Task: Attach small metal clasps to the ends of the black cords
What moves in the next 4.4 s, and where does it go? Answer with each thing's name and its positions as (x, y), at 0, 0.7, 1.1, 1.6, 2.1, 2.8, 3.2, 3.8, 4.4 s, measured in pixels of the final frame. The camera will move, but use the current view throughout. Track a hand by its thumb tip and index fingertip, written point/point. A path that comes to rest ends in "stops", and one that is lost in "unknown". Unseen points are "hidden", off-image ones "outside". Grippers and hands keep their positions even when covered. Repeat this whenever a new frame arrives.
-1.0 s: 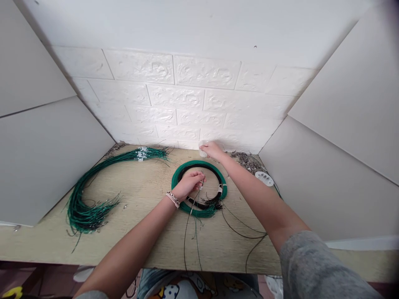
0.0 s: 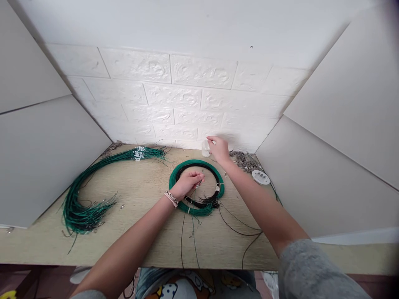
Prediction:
left hand: (206, 176)/(203, 182) (211, 182)/(208, 187) (212, 184)/(209, 188) (211, 182)/(207, 185) (210, 178)/(207, 183) stops
right hand: (209, 143)/(205, 140) (212, 171)/(209, 170) (212, 172)/(209, 171) (216, 171)/(215, 169) (212, 174)/(211, 172) (211, 179)/(206, 174) stops

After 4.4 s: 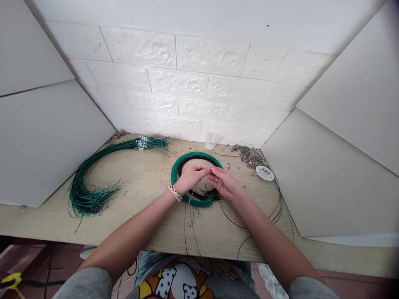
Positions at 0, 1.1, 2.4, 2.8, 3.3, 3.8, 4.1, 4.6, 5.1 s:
thin dark cord with small beads: (193, 190) (192, 191) (190, 191) (190, 191) (191, 190) (191, 191) (194, 188) (199, 186) (203, 185)
right hand: (211, 169)/(210, 168) (211, 171)/(210, 169) (212, 173)/(208, 174) (212, 173)/(208, 176) (215, 172)/(212, 176) (216, 172)/(213, 175) (216, 170)/(214, 172) (215, 166)/(215, 169) (218, 169)/(221, 177)

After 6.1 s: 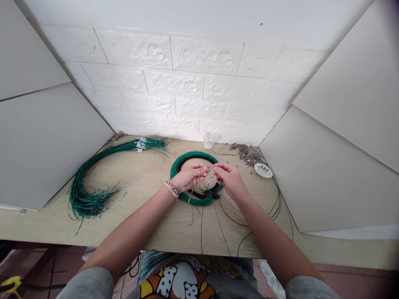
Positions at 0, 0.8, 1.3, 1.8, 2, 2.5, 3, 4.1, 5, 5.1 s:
right hand: (214, 167)/(212, 167) (211, 176)/(212, 181) (211, 175)/(212, 181) (211, 177)/(212, 181) (211, 178)/(212, 182) (213, 175)/(214, 180) stops

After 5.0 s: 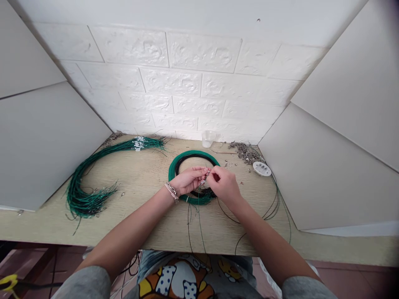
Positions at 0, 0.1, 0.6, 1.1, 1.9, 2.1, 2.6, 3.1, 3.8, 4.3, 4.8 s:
right hand: (212, 174)/(213, 181) (212, 174)/(214, 181) (212, 175)/(214, 181) (212, 175)/(215, 181) (212, 173)/(212, 180) (210, 172)/(208, 176) (210, 172)/(209, 177) (213, 170)/(212, 175) (212, 169)/(209, 170) (211, 169)/(207, 167) (210, 171)/(210, 177)

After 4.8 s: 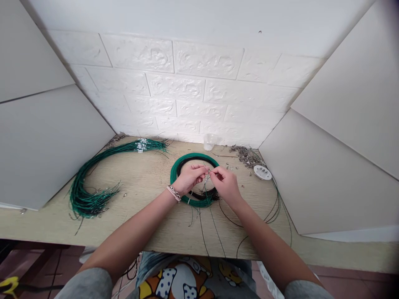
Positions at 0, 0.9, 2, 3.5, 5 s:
thin dark cord with small beads: (205, 185) (203, 185) (202, 185) (204, 187) (196, 183)
right hand: (212, 174)/(212, 179) (211, 172)/(209, 175) (204, 175)/(204, 180) (204, 180)/(205, 184) (201, 179)/(199, 183)

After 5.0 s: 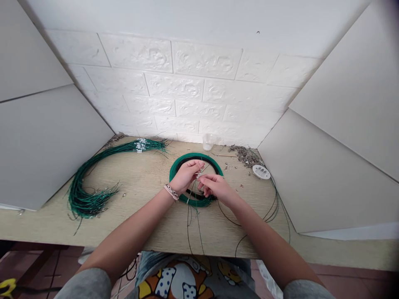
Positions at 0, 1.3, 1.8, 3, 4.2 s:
thin dark cord with small beads: (195, 183) (197, 182) (199, 182) (202, 187) (204, 185)
left hand: (205, 163)/(203, 169) (204, 162)/(203, 166) (205, 167)/(207, 171) (213, 175)/(211, 179) (214, 175)/(212, 177)
right hand: (199, 178)/(198, 183) (194, 187)/(196, 190) (198, 185)/(201, 187) (210, 171)/(210, 174) (216, 165)/(216, 169)

